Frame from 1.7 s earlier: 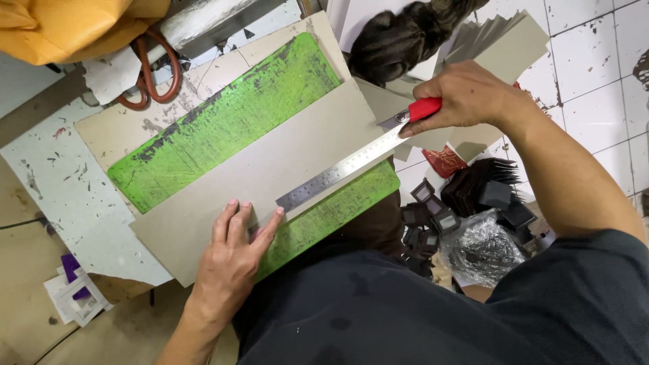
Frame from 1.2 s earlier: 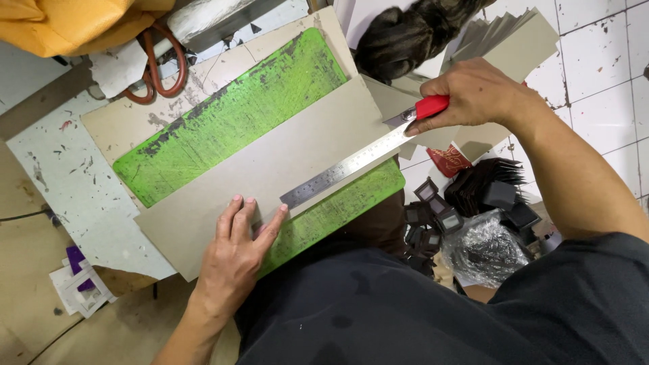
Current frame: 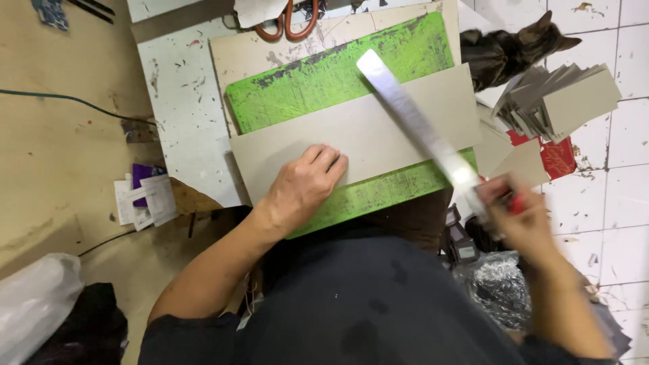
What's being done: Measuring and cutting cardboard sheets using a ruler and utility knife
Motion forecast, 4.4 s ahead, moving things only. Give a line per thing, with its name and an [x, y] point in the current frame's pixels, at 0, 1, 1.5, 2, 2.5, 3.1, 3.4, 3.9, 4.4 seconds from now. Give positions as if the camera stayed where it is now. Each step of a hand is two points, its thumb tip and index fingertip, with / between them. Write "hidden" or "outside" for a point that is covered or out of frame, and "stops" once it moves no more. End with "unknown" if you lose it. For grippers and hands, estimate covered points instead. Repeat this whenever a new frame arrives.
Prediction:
steel ruler: [424, 135] [352, 148] stops
red utility knife: [515, 203] [390, 227] stops
left hand: [329, 164]/[337, 161] [352, 154]/[345, 112] [352, 153]/[345, 110] [359, 164]/[345, 112] stops
right hand: [482, 198]/[482, 196] [375, 214]/[379, 192] stops

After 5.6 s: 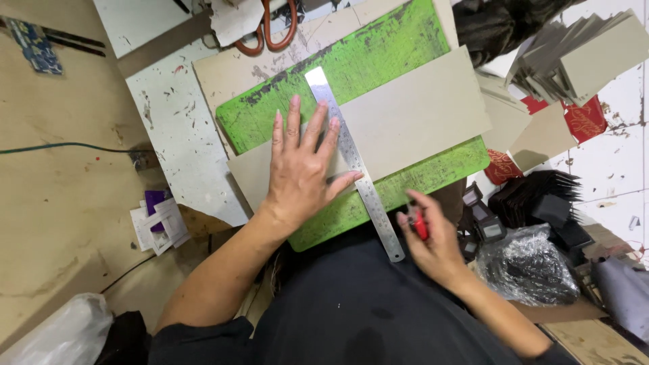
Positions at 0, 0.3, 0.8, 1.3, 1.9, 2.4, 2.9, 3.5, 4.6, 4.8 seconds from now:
red utility knife: [419, 223] [409, 173] [362, 138] [370, 167] [373, 152] [358, 138] [392, 216] [359, 133] [358, 135] [354, 135]
left hand: [365, 174]/[338, 124] [370, 188]/[338, 125] [351, 166]/[336, 126] [357, 178]/[337, 125] [365, 190]/[336, 126] [360, 188]/[336, 126] [366, 185]/[336, 121] [363, 190]/[335, 127] [360, 188]/[333, 127] [358, 187]/[334, 126]
right hand: [401, 221]/[408, 194] [412, 201]/[412, 160] [383, 176]/[369, 130] [388, 211]/[373, 165] [393, 194]/[381, 147] [376, 180]/[360, 134] [415, 262]/[399, 217] [377, 168]/[368, 126] [376, 175]/[362, 130] [358, 183]/[359, 132]

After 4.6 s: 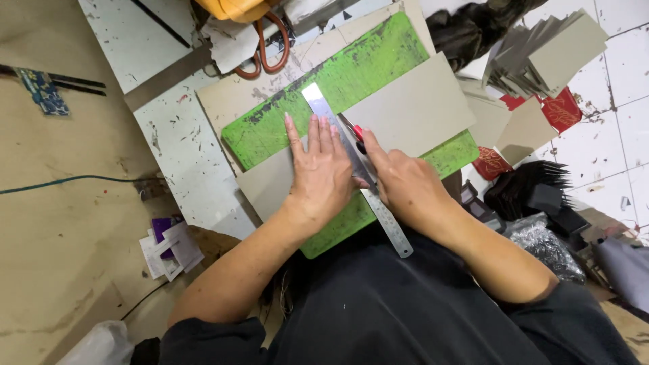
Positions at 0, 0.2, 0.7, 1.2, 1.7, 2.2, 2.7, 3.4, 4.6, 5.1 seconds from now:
red utility knife: [359, 135] [355, 135] [400, 216] [353, 127] [392, 203] [360, 137] [384, 188] [351, 132] [353, 140] [401, 199]
right hand: [380, 170]/[363, 130] [364, 180]/[360, 132] [426, 257]/[406, 214] [370, 158]/[354, 121] [419, 245]/[398, 201] [384, 177]/[365, 134] [408, 231]/[390, 189] [371, 169]/[354, 129] [362, 182]/[358, 138] [431, 242]/[411, 194]

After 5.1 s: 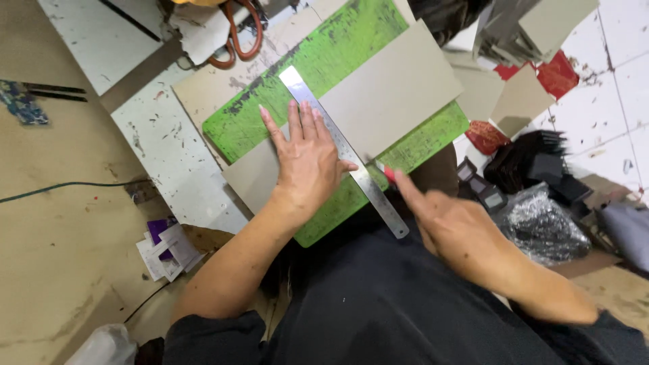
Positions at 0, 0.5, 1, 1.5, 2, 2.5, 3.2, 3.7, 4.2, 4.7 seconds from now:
steel ruler: [345, 152] [345, 152] [343, 152] [344, 153] [344, 154] [344, 152] [347, 157] [347, 157] [410, 14] outside
red utility knife: [390, 175] [339, 122] [392, 191] [334, 118] [387, 160] [350, 138] [328, 106] [386, 168] [446, 61] [468, 23]
grey cardboard sheets: [349, 123] [349, 123] [349, 123] [349, 123] [349, 123] [349, 123] [349, 123] [349, 123] [349, 123] [424, 72]
grey cardboard piece: hidden hidden hidden hidden hidden hidden hidden [282, 169] [297, 166] [356, 123]
left hand: [356, 166]/[316, 114] [351, 162]/[317, 113] [354, 167]/[315, 113] [353, 171]/[316, 114] [355, 167]/[315, 113] [353, 167]/[315, 113] [354, 169]/[316, 114] [349, 163]/[311, 115] [234, 171]/[228, 165] [297, 131]/[290, 118]
right hand: [424, 216]/[400, 169] [352, 163]/[344, 121] [427, 229]/[402, 190] [357, 157]/[339, 113] [413, 203]/[396, 158] [372, 178]/[353, 139] [351, 139]/[332, 104] [368, 215]/[383, 157] [441, 93]/[449, 60] [450, 53]/[460, 32]

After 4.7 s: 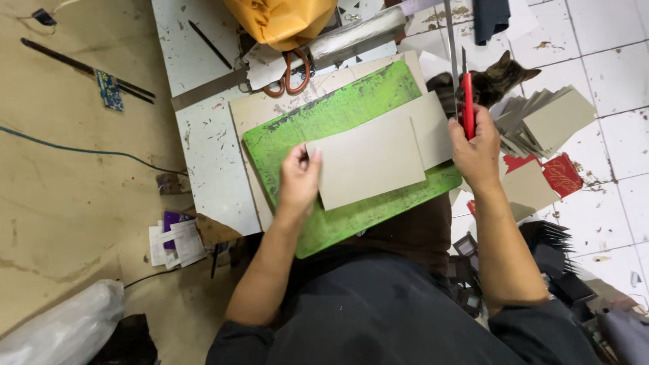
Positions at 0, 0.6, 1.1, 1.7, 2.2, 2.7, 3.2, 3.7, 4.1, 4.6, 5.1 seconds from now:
steel ruler: [453, 56] [379, 92] [362, 132] stops
red utility knife: [467, 103] [424, 137] [390, 154] stops
grey cardboard sheets: [428, 130] [321, 162] [325, 188] [333, 198] [325, 199] [329, 191] [345, 198] [340, 200] [341, 205] [371, 180] [541, 200]
grey cardboard piece: [367, 159] [329, 185] [325, 194] [333, 203] [324, 204] [321, 192] [329, 204] [331, 202] [335, 206] [326, 201] [375, 182]
left hand: [318, 154]/[315, 144] [274, 186]/[263, 175] [284, 203]/[262, 185] [284, 212]/[265, 193] [288, 211]/[286, 201] [322, 220]/[296, 182] [328, 224]/[329, 188] [335, 220]/[322, 187] [344, 217]/[318, 173] [330, 210]/[327, 179] [357, 187]/[357, 178]
right hand: [452, 122]/[461, 109] [415, 151]/[420, 128] [393, 185]/[390, 148] [383, 195]/[387, 162] [342, 201]/[333, 179] [353, 229]/[347, 191] [354, 258]/[351, 207] [362, 240]/[363, 197] [348, 235]/[344, 192] [403, 210]/[413, 177] [555, 230]/[568, 213]

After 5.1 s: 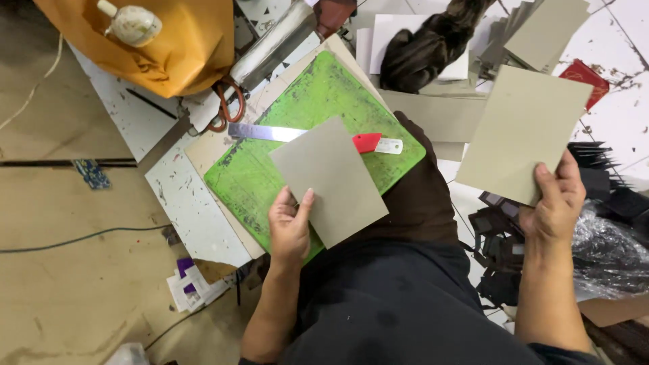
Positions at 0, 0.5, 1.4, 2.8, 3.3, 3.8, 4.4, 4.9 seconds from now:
grey cardboard sheets: [524, 135] [521, 139] [323, 167] [283, 225] [286, 220] [286, 220] [301, 194] [297, 201]
grey cardboard piece: [330, 180] [346, 161] [298, 191] hidden hidden hidden hidden [286, 216]
left hand: [311, 192]/[311, 182] [326, 175]/[324, 159] [275, 203]/[258, 187] [275, 230]/[246, 215] [284, 235]/[257, 220] [280, 230]/[250, 213] [298, 224]/[267, 202] [297, 217]/[260, 190]
right hand: [541, 166]/[554, 143] [536, 162]/[545, 148] [346, 192]/[336, 158] [364, 170]/[356, 148] [375, 162]/[369, 149] [373, 164]/[366, 150] [329, 223]/[318, 178] [317, 237]/[304, 190]

